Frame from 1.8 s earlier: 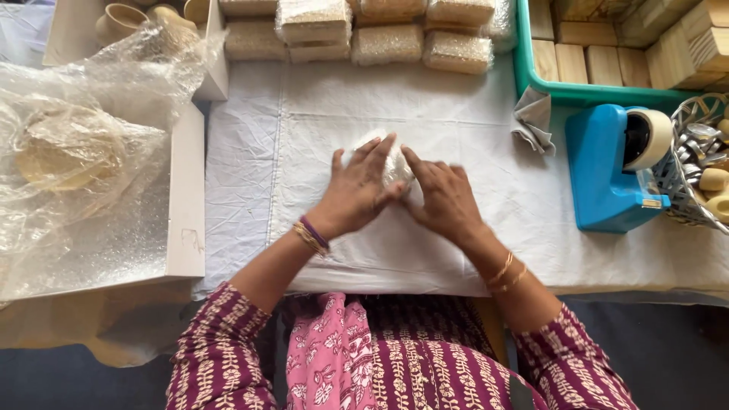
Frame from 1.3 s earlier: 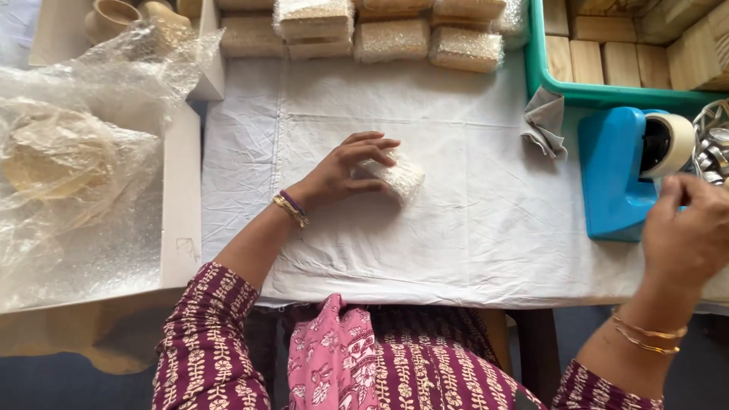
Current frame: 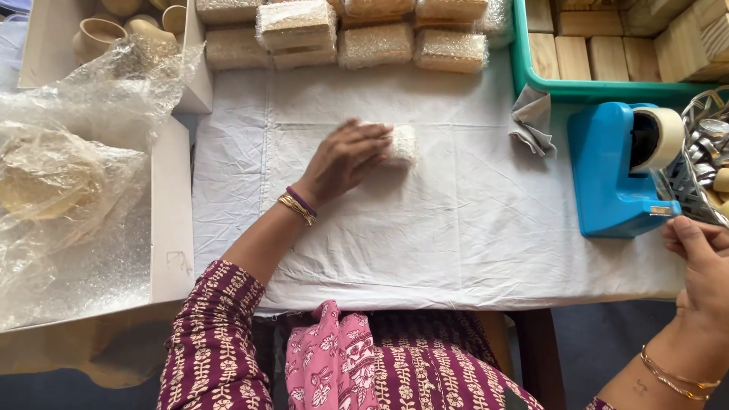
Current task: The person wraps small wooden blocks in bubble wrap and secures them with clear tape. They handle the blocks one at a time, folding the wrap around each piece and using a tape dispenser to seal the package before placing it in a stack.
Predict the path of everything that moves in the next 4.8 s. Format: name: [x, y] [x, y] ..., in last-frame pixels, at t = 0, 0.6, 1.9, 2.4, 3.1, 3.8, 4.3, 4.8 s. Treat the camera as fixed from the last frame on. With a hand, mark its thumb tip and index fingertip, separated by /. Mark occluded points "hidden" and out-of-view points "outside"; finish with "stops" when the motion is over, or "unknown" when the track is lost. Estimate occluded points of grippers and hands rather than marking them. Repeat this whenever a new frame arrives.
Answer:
bubble-wrapped wooden block: [386, 143] [388, 141] [380, 148] [393, 141] [382, 148] [395, 152] [400, 155] [383, 156]
strip of clear tape: [664, 191] [667, 222] hidden hidden hidden hidden hidden hidden
left hand: [384, 157]/[389, 146] [390, 155]/[394, 142] [392, 164]/[388, 107] [394, 162]/[400, 126] [377, 158]/[363, 133] [378, 176]/[377, 131] [383, 180]/[377, 137] [375, 178]/[372, 142]
right hand: [680, 224]/[676, 234] [671, 237]/[670, 241] [393, 149]/[388, 75] [410, 150]/[432, 113] [405, 159]/[415, 137] [412, 179]/[415, 126] [420, 174]/[415, 137] [370, 205]/[367, 149]

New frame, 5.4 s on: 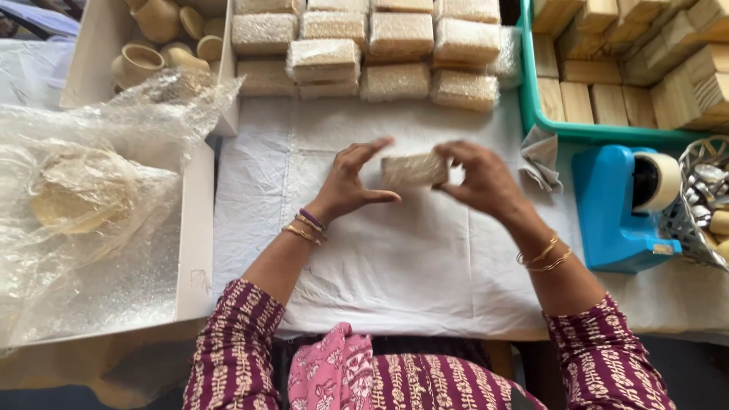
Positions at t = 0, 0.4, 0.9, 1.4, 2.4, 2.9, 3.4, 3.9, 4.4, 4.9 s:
bubble-wrapped wooden block: [415, 170] [402, 65] [395, 65] [397, 67] [393, 55] [391, 50] [389, 54] [393, 63] [388, 67] [272, 108]
left hand: [399, 199]/[392, 139] [397, 187]/[370, 122] [399, 190]/[376, 126] [397, 193]/[377, 129] [380, 70]/[377, 51] [384, 82]/[378, 47] [392, 82]/[374, 43] [386, 88]/[372, 32] [384, 85]/[384, 48] [272, 127]/[266, 96]
right hand: [433, 189]/[436, 150] [415, 85]/[426, 45] [408, 82]/[415, 48] [407, 89]/[417, 44] [402, 70]/[408, 43] [404, 63]/[405, 35] [406, 74]/[413, 30] [413, 90]/[426, 29] [466, 98]/[478, 62] [423, 139]/[424, 123]

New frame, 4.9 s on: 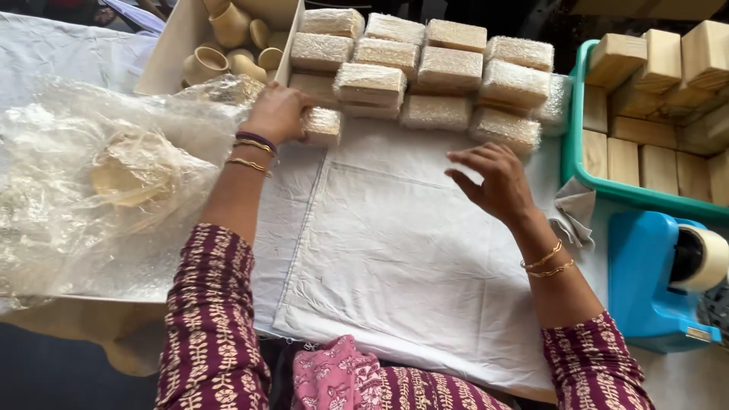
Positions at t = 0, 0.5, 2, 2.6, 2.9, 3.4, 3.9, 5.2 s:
bubble-wrapped wooden block: [310, 124] [307, 121] [305, 115] [305, 115] [305, 115] [305, 115] [306, 121] [305, 60]
bare wooden block: [616, 60] [616, 60] [604, 53] [447, 142] [445, 204] stops
small grey cloth: [574, 212] [574, 212] [574, 212] [574, 212] [574, 212] [570, 230] [568, 213] [578, 220]
left hand: [306, 142]/[307, 113] [298, 136]/[309, 102] [472, 263]/[489, 224] [449, 175]/[425, 121] [439, 210]/[433, 162] [415, 228]/[433, 166] [297, 122]/[308, 100] [291, 74]/[309, 41]
right hand: [446, 173]/[450, 159] [443, 182]/[446, 167] [602, 76]/[609, 32] [460, 168]/[469, 124] [531, 200]/[541, 171] [566, 229]/[580, 190] [577, 213]/[569, 197] [377, 94]/[381, 68]

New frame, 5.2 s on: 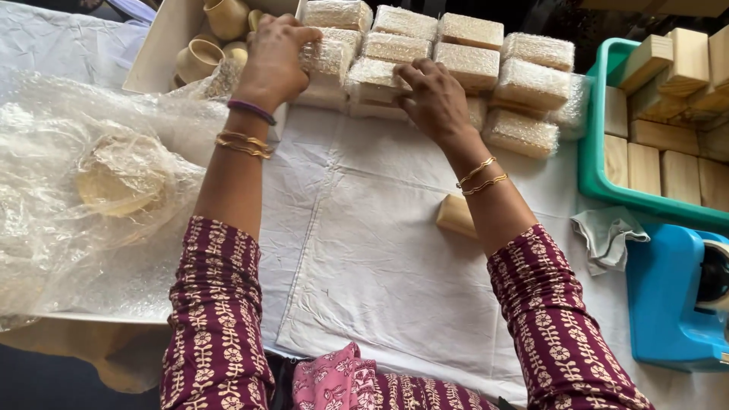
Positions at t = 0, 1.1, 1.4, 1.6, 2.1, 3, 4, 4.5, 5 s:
bubble-wrapped wooden block: [316, 59] [323, 73] [323, 73] [323, 75] [314, 74] [314, 86] stops
bubble-wrapped wooden block: [382, 82] [382, 82] [382, 82] [391, 84] [383, 82] [406, 142] [387, 178] stops
left hand: [299, 74]/[320, 38] [320, 66]/[327, 58] [314, 76]/[336, 48] [306, 80]/[327, 42] [311, 90]/[331, 50] [395, 142]/[396, 84] [384, 180]/[388, 162] [385, 177]/[392, 161] [382, 176]/[385, 152]
right hand: [391, 97]/[396, 69] [392, 103]/[397, 64] [395, 105]/[398, 60] [406, 112]/[414, 62] [390, 110]/[398, 62] [430, 157]/[409, 134] [395, 187]/[387, 179] [397, 189]/[387, 175] [396, 188]/[388, 183]

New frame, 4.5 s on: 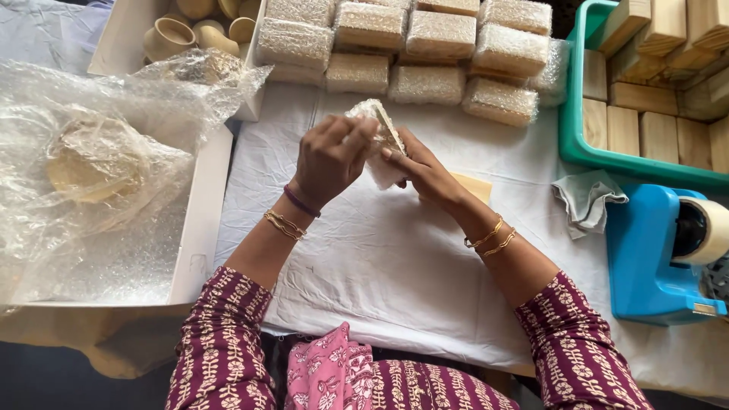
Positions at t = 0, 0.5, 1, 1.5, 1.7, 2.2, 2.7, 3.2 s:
left hand: [373, 139]/[379, 120] [370, 138]/[371, 111] [359, 147]/[362, 103] [379, 138]/[377, 127] [377, 145]/[381, 131] [386, 168]/[392, 134] [343, 117]/[362, 110] [376, 154]/[361, 110]
right hand: [386, 151]/[377, 139] [386, 150]/[378, 147] [381, 155]/[378, 151] [390, 149]/[381, 143] [395, 145]/[382, 135] [404, 129]/[388, 132] [383, 165]/[393, 131] [395, 176]/[395, 132]

